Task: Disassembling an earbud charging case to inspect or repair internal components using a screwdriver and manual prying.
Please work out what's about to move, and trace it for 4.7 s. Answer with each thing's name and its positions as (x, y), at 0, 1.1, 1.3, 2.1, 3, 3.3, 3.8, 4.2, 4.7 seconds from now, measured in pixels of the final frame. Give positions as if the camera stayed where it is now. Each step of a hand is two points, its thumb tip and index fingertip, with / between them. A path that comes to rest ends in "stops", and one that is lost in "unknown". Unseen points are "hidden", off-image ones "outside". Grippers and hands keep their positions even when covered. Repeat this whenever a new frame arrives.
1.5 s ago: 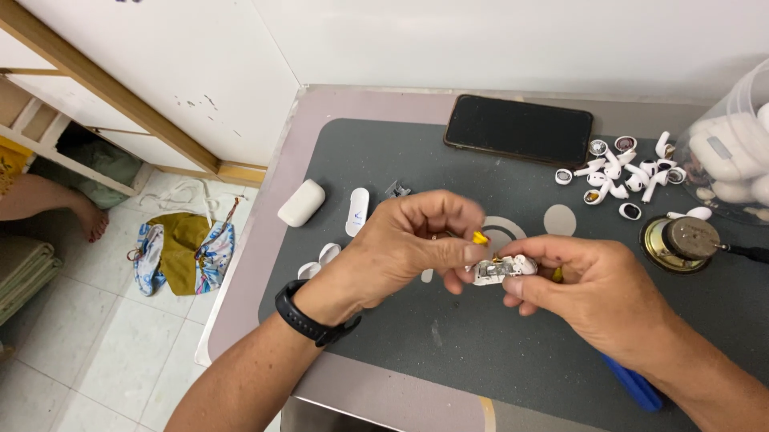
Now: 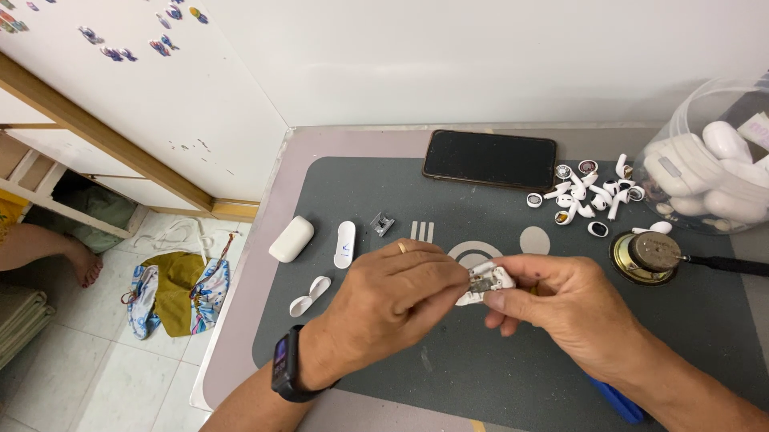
white charging case inner housing: (485, 284) (488, 284) (485, 287) (482, 291) (479, 295) (483, 287) (470, 300) (470, 309) (508, 255)
small silver battery with yellow tape: hidden hidden hidden hidden hidden hidden hidden (464, 308) (506, 249)
left hand: (466, 286)/(466, 278) (478, 281)/(487, 272) (479, 276)/(488, 275) (473, 287)/(481, 287) (454, 296)/(473, 296) (456, 292)/(461, 291) (456, 296)/(460, 309) (459, 294)/(467, 294) (392, 244)/(385, 252)
right hand: (485, 301)/(472, 282) (488, 302)/(472, 275) (485, 302)/(469, 284) (485, 307)/(470, 287) (490, 305)/(473, 290) (490, 298)/(474, 284) (490, 304)/(470, 287) (495, 308)/(476, 291) (528, 264)/(510, 244)

